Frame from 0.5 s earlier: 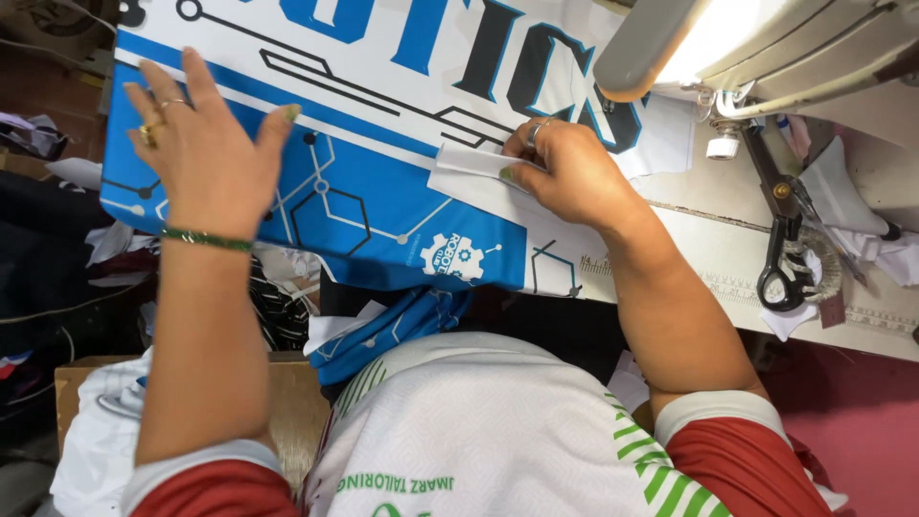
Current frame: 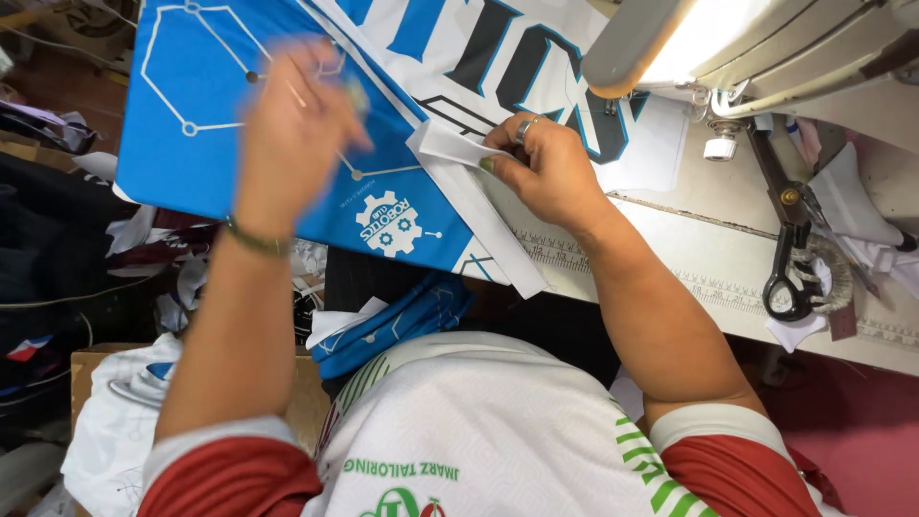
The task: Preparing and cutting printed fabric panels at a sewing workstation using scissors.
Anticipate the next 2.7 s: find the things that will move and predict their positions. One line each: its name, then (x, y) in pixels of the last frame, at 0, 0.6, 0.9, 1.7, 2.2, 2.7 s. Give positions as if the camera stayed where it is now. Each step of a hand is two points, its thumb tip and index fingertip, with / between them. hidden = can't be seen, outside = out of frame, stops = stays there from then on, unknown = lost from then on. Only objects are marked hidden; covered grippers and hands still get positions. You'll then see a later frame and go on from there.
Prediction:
blue and white printed fabric panel: (395, 108) (382, 115) (368, 114) (378, 111) (382, 105) (387, 101)
small folded white fabric strip: (459, 146) (469, 144) (493, 178) (582, 245) stops
left hand: (350, 84)/(338, 71) (484, 194)/(473, 173) (389, 173)/(398, 157) (450, 214)/(444, 197) (493, 168)/(528, 162) (456, 174)/(464, 174)
right hand: (495, 159)/(489, 148) (496, 154)/(492, 146) (488, 177)/(490, 190) (494, 219)/(480, 214) (488, 218)/(478, 214) (484, 217)/(475, 209)

